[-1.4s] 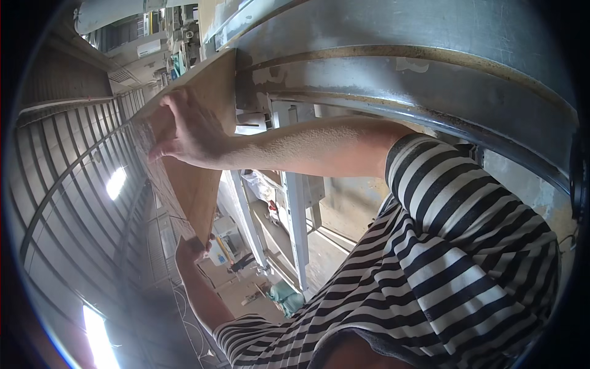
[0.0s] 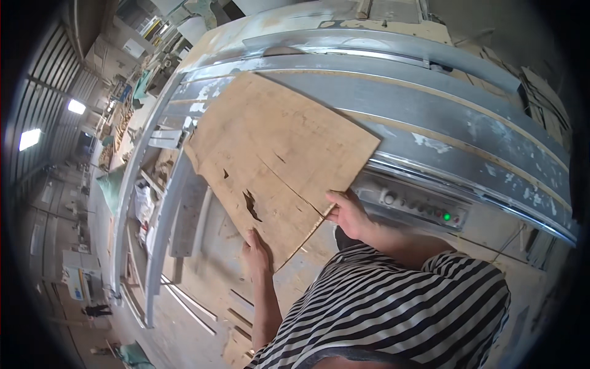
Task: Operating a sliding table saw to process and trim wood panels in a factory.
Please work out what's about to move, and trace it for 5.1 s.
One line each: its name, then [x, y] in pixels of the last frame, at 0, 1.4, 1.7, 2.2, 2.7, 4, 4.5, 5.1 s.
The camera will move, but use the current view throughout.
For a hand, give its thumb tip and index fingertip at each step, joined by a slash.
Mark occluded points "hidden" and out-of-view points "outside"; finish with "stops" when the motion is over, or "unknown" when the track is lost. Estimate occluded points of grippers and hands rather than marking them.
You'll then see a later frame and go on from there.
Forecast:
wood panel with dark knot holes: [279, 161] [437, 148] [434, 146] [420, 125] [428, 111] [407, 102] [392, 102] [379, 98]
metal sliding saw table: [406, 134] [406, 134] [406, 134] [406, 134] [406, 134] [406, 134] [481, 161] [465, 157]
left hand: [250, 230]/[261, 233] [409, 217]/[387, 207] [427, 208]/[407, 197] [454, 175]/[436, 163] [443, 157]/[417, 150] [378, 143]/[359, 139] [358, 139]/[340, 135] [339, 135]/[322, 133]
right hand: [329, 193]/[329, 188] [478, 165]/[480, 163] [485, 158]/[485, 156] [480, 117]/[481, 118] [470, 99]/[468, 98] [468, 117]/[461, 112] [452, 113]/[444, 108] [436, 109]/[428, 102]

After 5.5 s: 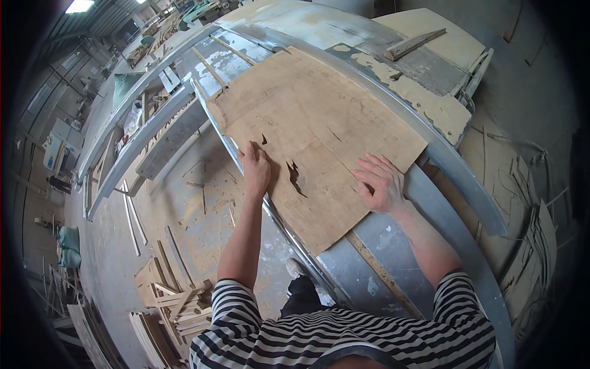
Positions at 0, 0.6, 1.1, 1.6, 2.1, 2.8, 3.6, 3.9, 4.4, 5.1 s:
wood panel with dark knot holes: [313, 138] [305, 130] [303, 131] [302, 125] [293, 117] [279, 104] [269, 92] [266, 88] [261, 83] [257, 80]
metal sliding saw table: [360, 247] [347, 234] [345, 232] [344, 227] [333, 216] [317, 193] [301, 173] [296, 168] [289, 162] [284, 153]
left hand: [260, 151]/[255, 145] [253, 138]/[249, 134] [226, 145]/[223, 142] [229, 156]/[242, 159] [229, 158]/[242, 161] [231, 160]/[242, 163] [231, 161]/[245, 165] [230, 162]/[243, 165] [229, 161]/[241, 164] [229, 153]/[222, 152]
right hand: [363, 182]/[359, 171] [351, 167]/[346, 157] [360, 161]/[353, 156] [359, 152]/[353, 149] [342, 138]/[337, 134] [320, 117]/[318, 117] [301, 100]/[304, 104] [294, 96]/[297, 100] [286, 91]/[288, 93] [280, 85]/[283, 88]

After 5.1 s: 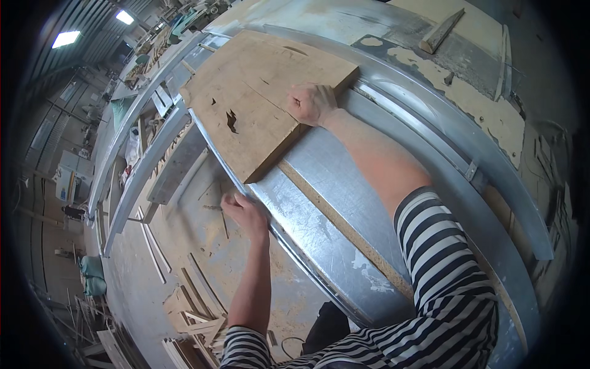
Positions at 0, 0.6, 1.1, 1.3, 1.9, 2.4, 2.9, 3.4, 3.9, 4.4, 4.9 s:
wood panel with dark knot holes: [260, 94] [262, 86] [265, 97] [265, 96] [261, 93] [257, 88] [252, 84] [246, 84] [239, 84] [228, 87] [220, 88]
rough-edged wood strip: hidden hidden hidden hidden hidden hidden hidden [277, 42] [255, 37] stops
metal sliding saw table: [309, 184] [316, 185] [330, 181] [330, 185] [333, 186] [323, 175] [314, 167] [309, 161] [294, 149] stops
left hand: [240, 192]/[231, 191] [307, 120]/[290, 92] [317, 122]/[295, 97] [317, 125]/[295, 99] [330, 109]/[312, 88] [319, 99]/[302, 80] [309, 95]/[293, 77] [304, 91]/[288, 74] [297, 99]/[293, 76] [278, 102]/[268, 82] [203, 132]/[196, 136]
right hand: [292, 97]/[296, 100] [291, 93]/[296, 94] [371, 76]/[347, 57] [369, 78]/[347, 60] [363, 83]/[342, 63] [353, 76]/[332, 57] [344, 71]/[324, 53] [333, 64]/[315, 50] [302, 52]/[287, 41] [292, 49]/[282, 37] [278, 44]/[287, 35]

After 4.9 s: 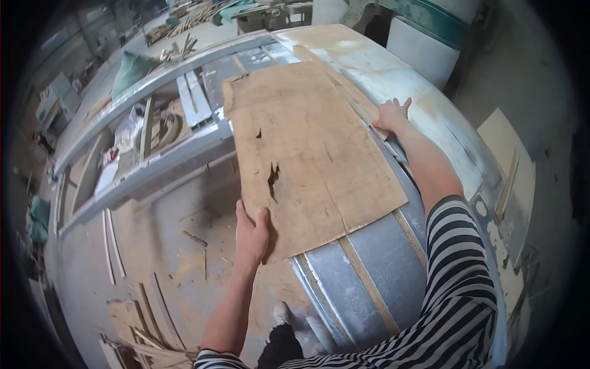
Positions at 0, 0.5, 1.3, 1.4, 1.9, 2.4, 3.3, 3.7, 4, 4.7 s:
wood panel with dark knot holes: [307, 157] [303, 153] [380, 342] [367, 333] [364, 341] [364, 341] [379, 358] outside outside [454, 350]
rough-edged wood strip: [348, 90] [363, 98] outside outside outside hidden hidden hidden hidden hidden
left hand: [262, 209]/[240, 198] [271, 197]/[253, 190] outside outside/[323, 363] outside [186, 368]/[189, 366] outside outside [389, 367]/[375, 356] [410, 355]/[404, 345]
right hand: [376, 122]/[386, 113] [393, 96]/[393, 106] outside outside outside outside [442, 334]/[445, 328] [472, 354]/[482, 347] outside/[463, 366] [466, 357]/[481, 346]

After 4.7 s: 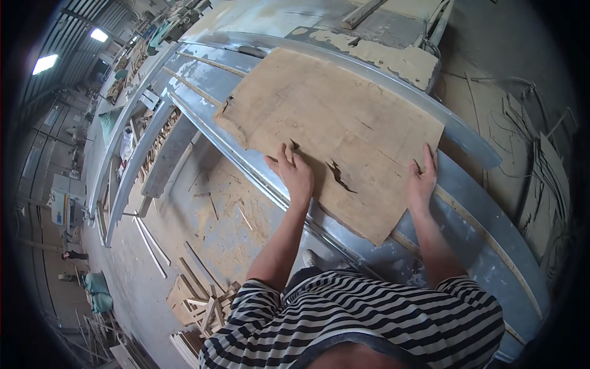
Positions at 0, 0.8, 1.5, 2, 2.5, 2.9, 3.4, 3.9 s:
wood panel with dark knot holes: [336, 134] [320, 125] [299, 116] [284, 109] [274, 102] [270, 99] [262, 95] [253, 89]
metal sliding saw table: [401, 235] [401, 235] [370, 204] [359, 201] [338, 190] [332, 184] [319, 176] [304, 164]
left hand: [295, 155]/[282, 146] [281, 154]/[273, 142] [266, 139]/[258, 129] [226, 151]/[227, 153] [228, 153]/[233, 158] stops
right hand: [414, 162]/[426, 143] [392, 153]/[389, 150] [365, 135]/[362, 131] [347, 126]/[347, 125] [328, 113]/[329, 112] [323, 110]/[324, 110] [308, 103]/[310, 104] [293, 96]/[294, 96]

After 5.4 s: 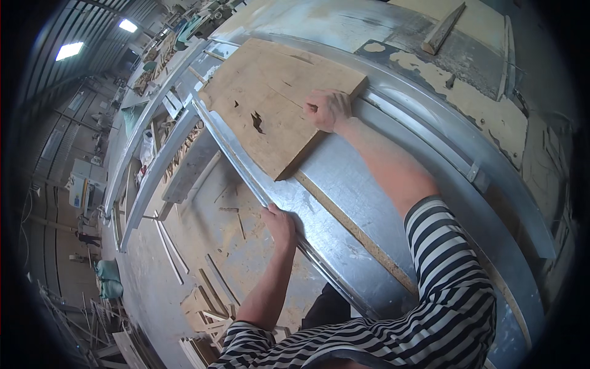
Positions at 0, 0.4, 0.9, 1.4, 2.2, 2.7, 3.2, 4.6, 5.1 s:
wood panel with dark knot holes: [274, 99] [267, 96] [267, 92] [266, 93] [269, 91] [260, 86] [252, 85] [225, 98] [223, 91]
straight wood strip: hidden hidden hidden hidden hidden hidden [283, 50] [251, 45] [238, 44]
metal sliding saw table: [323, 189] [315, 184] [324, 187] [335, 174] [333, 174] [320, 165] [311, 157] [257, 125] [257, 125]
left hand: [271, 205]/[275, 207] [272, 208]/[275, 208] [312, 127]/[298, 102] [328, 126]/[308, 105] [335, 108]/[320, 89] [322, 99]/[307, 81] [312, 93]/[299, 77] [199, 136]/[201, 137] [207, 125]/[206, 130]
right hand: [309, 104]/[313, 107] [299, 100]/[303, 102] [304, 94]/[306, 95] [379, 79]/[360, 63] [361, 78]/[342, 66] [348, 73]/[327, 60] [336, 68]/[316, 55] [276, 53]/[286, 39] [250, 37]/[262, 41]

